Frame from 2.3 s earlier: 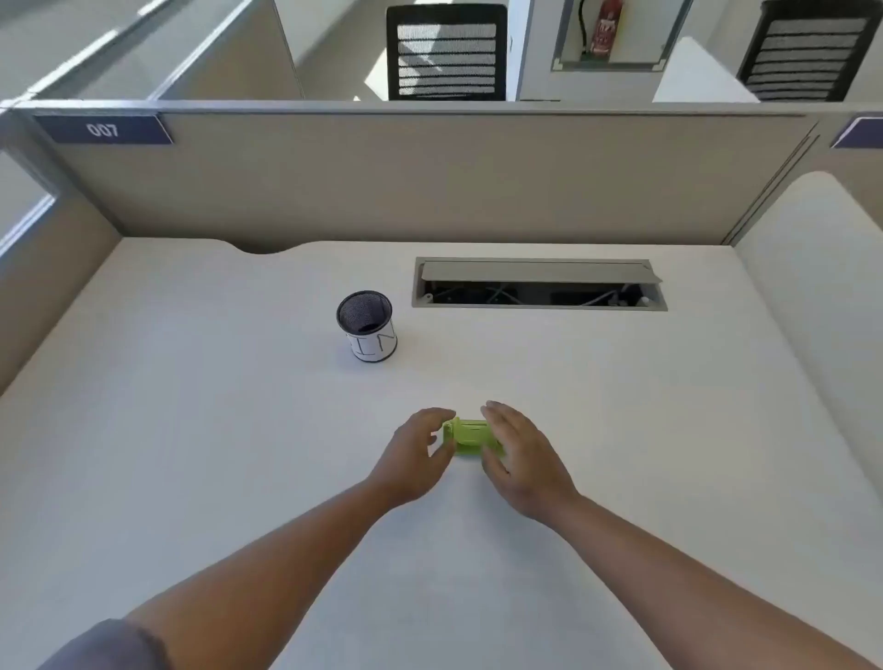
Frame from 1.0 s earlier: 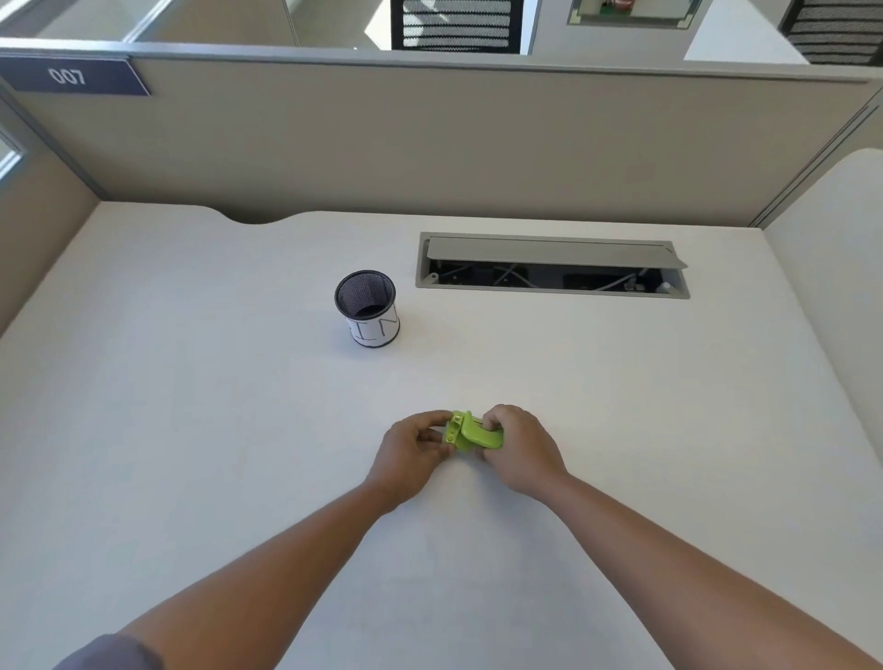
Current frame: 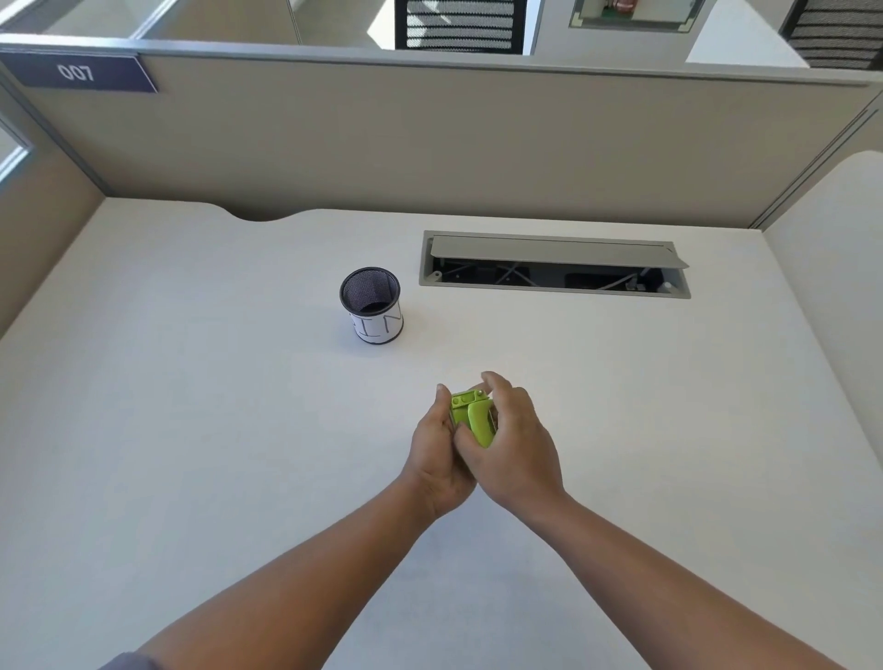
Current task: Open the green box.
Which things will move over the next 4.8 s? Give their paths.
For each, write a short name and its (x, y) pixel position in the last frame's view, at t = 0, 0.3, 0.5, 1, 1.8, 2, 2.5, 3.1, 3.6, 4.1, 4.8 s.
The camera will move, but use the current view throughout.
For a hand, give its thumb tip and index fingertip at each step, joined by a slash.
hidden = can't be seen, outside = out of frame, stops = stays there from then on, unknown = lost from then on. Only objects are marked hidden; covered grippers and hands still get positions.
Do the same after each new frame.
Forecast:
green hole punch: (473, 417) (473, 417) (476, 417) (474, 419) (474, 418) (470, 417) (473, 416) (470, 417) (475, 407) (474, 407) (487, 407)
left hand: (442, 391)/(494, 396) (448, 388)/(493, 390) (452, 390)/(490, 385) (451, 398)/(494, 406) (459, 395)/(490, 411) (465, 393)/(487, 408) (466, 392)/(486, 411) (459, 389)/(487, 414) (448, 383)/(497, 405) (449, 381)/(499, 401) (440, 381)/(490, 386)
right hand: (461, 427)/(482, 377) (459, 424)/(470, 387) (463, 425)/(471, 388) (457, 430)/(471, 396) (457, 429)/(470, 393) (455, 430)/(466, 388) (461, 427)/(468, 387) (460, 429)/(466, 391) (456, 410)/(472, 384) (462, 405)/(475, 379) (493, 382)/(483, 376)

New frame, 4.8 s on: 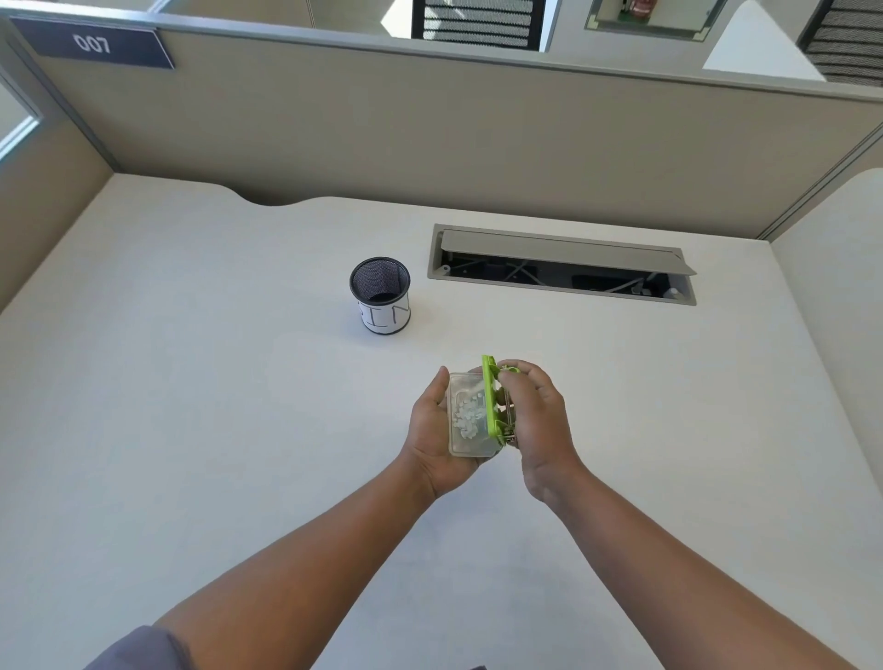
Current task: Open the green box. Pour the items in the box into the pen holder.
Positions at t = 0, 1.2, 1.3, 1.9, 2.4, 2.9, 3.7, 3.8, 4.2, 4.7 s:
green hole punch: (495, 401) (497, 391) (495, 391) (485, 382) (502, 382) (495, 384) (494, 382) (492, 382) (497, 386) (514, 385)
clear plastic tray: (470, 414) (460, 410) (462, 408) (463, 408) (461, 403) (467, 408) (460, 403) (460, 404) (460, 406) (454, 402)
small white paper bits: (469, 413) (459, 410) (459, 411) (464, 421) (459, 405) (466, 420) (458, 409) (458, 407) (458, 408) (453, 401)
left hand: (447, 373)/(496, 381) (462, 366)/(490, 373) (476, 378)/(490, 375) (486, 408)/(496, 378) (455, 376)/(490, 363) (496, 392)/(503, 368) (471, 390)/(493, 363) (467, 386)/(495, 366) (453, 374)/(494, 373) (439, 363)/(483, 374)
right hand: (503, 376)/(491, 370) (503, 368)/(488, 364) (500, 368)/(488, 363) (494, 359)/(496, 349) (511, 358)/(486, 361) (509, 367)/(497, 358) (507, 363)/(491, 352) (507, 364)/(491, 354) (508, 361)/(488, 357) (523, 357)/(512, 356)

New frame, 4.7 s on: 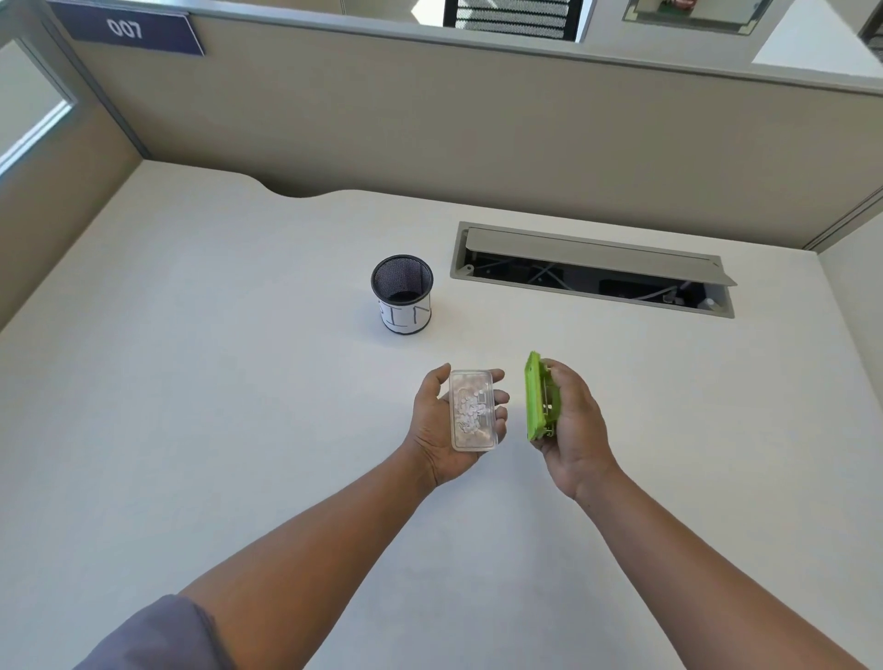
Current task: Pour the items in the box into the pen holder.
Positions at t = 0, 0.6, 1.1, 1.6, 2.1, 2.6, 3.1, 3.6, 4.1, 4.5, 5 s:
green hole punch: (541, 399) (524, 391) (520, 396) stops
clear plastic tray: (473, 410) (462, 405) (461, 406) (461, 409) (467, 385) (452, 364) (462, 344) (456, 293) (432, 274) (421, 273) (416, 269)
small white paper bits: (472, 409) (459, 407) (460, 407) (462, 409) (466, 389) (452, 366) (462, 345) (458, 298) (434, 278) (424, 277) (408, 285)
left hand: (460, 369)/(505, 383) (455, 368)/(492, 380) (452, 369)/(490, 379) (452, 371)/(492, 380) (454, 353)/(488, 345) (431, 333)/(458, 321) (417, 325)/(439, 314) (428, 301)/(365, 247) (432, 295)/(391, 252) stops
right hand: (549, 368)/(537, 366) (511, 381)/(532, 361) (506, 390)/(523, 371) (508, 395)/(531, 377) (457, 420)/(490, 382) (448, 408)/(476, 368) (463, 378)/(489, 339) (462, 328)/(480, 284) (448, 297)/(454, 247) (436, 288)/(434, 238) (439, 274)/(422, 230)

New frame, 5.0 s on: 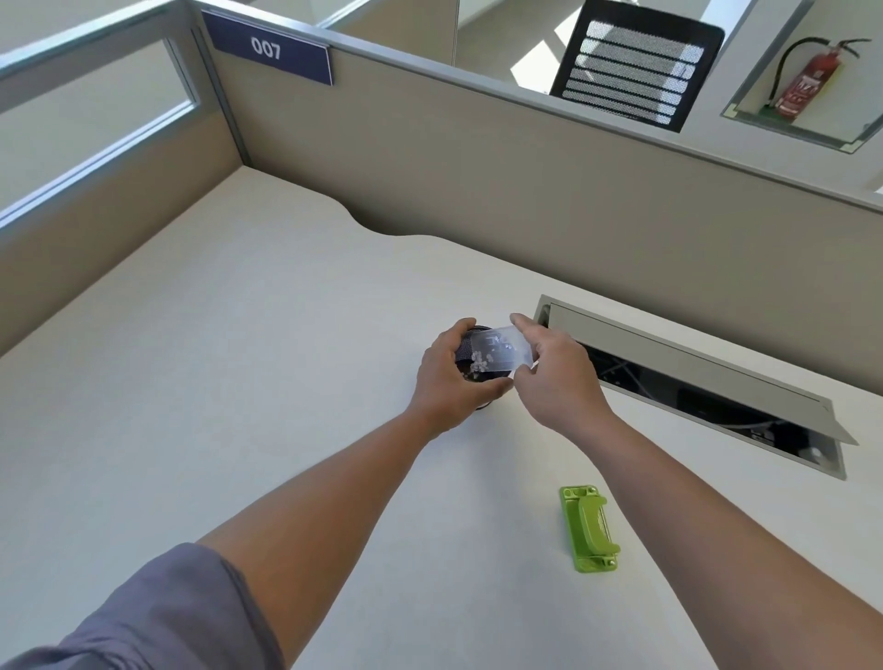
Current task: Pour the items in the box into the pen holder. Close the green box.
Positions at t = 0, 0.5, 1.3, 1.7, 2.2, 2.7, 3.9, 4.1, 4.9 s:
clear plastic tray: (499, 349) (493, 345) (488, 361) (506, 352) (520, 358) (526, 360) (536, 467) (529, 486) (526, 518)
left hand: (514, 382)/(476, 323) (516, 382)/(476, 322) (512, 383)/(474, 321) (512, 387)/(476, 325) (511, 388)/(473, 326) (516, 388)/(473, 320) (526, 461)/(522, 458) (518, 479)/(514, 485) (524, 498)/(536, 502)
right hand: (525, 362)/(516, 309) (527, 355)/(516, 335) (531, 381)/(523, 377) (538, 372)/(540, 366) (539, 384)/(550, 377) (542, 387)/(555, 378) (564, 507)/(585, 502) (596, 525)/(619, 510) (594, 525)/(595, 492)

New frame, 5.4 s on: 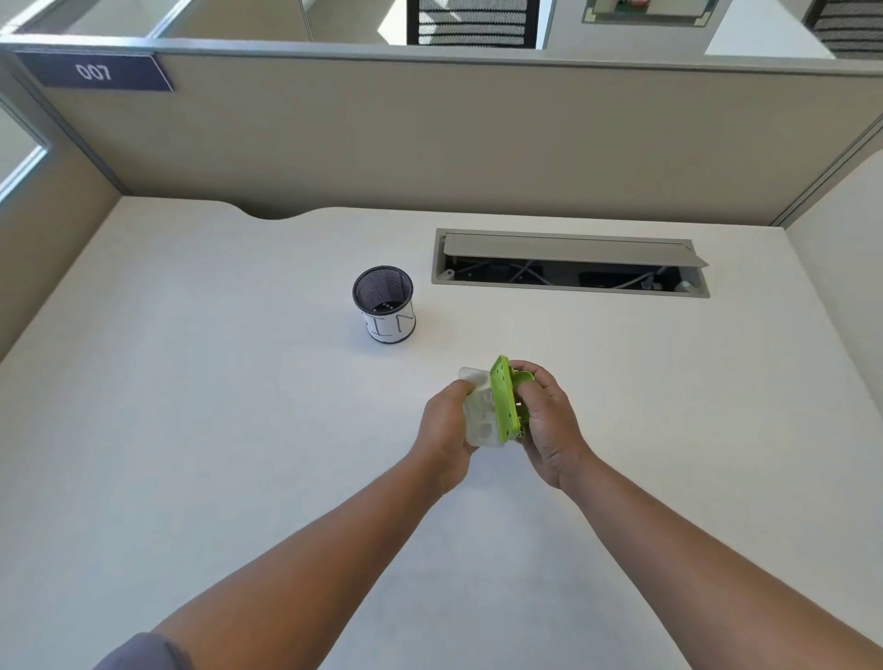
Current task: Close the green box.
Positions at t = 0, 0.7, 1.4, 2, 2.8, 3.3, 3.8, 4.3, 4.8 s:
green hole punch: (508, 399) (501, 400) (501, 397) (500, 397) (471, 379) (476, 381) (472, 382) (473, 385) (480, 394)
left hand: (475, 385)/(492, 386) (488, 374)/(514, 385) (496, 398)/(518, 385) (495, 409)/(505, 381) (472, 401)/(459, 365) (470, 405)/(457, 369) (470, 396)/(471, 378) (472, 395)/(452, 372) (478, 413)/(459, 373)
right hand: (512, 386)/(500, 369) (513, 373)/(504, 367) (504, 383)/(510, 369) (499, 381)/(506, 361) (487, 409)/(491, 389) (497, 407)/(498, 383) (497, 405)/(493, 380) (496, 404)/(499, 385) (510, 398)/(497, 395)

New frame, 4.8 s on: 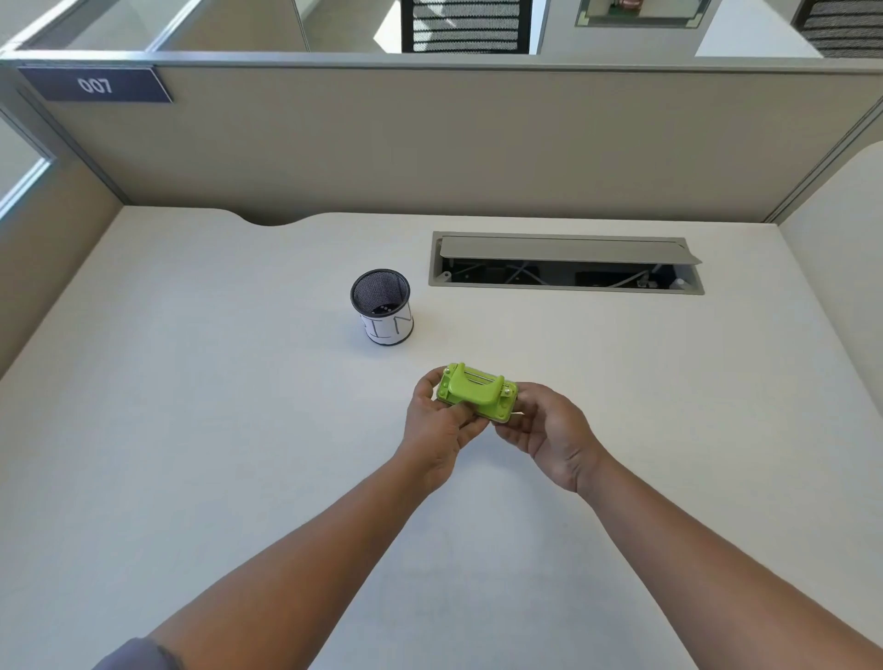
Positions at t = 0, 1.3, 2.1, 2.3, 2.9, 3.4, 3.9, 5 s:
green hole punch: (477, 392) (489, 412) (493, 438) (497, 453) (486, 423) (494, 411) (492, 404) (491, 401)
left hand: (475, 411)/(456, 372) (456, 385)/(460, 392) (459, 412)/(475, 418) (464, 421)/(484, 429) (452, 405)/(469, 409) (457, 409)/(475, 388) (454, 426)/(467, 386) (468, 426)/(473, 390)
right hand: (507, 395)/(493, 393) (520, 398)/(514, 406) (505, 415)/(502, 425) (501, 433)/(499, 438) (516, 407)/(502, 411) (527, 398)/(515, 399) (521, 420)/(514, 389) (515, 425)/(507, 387)

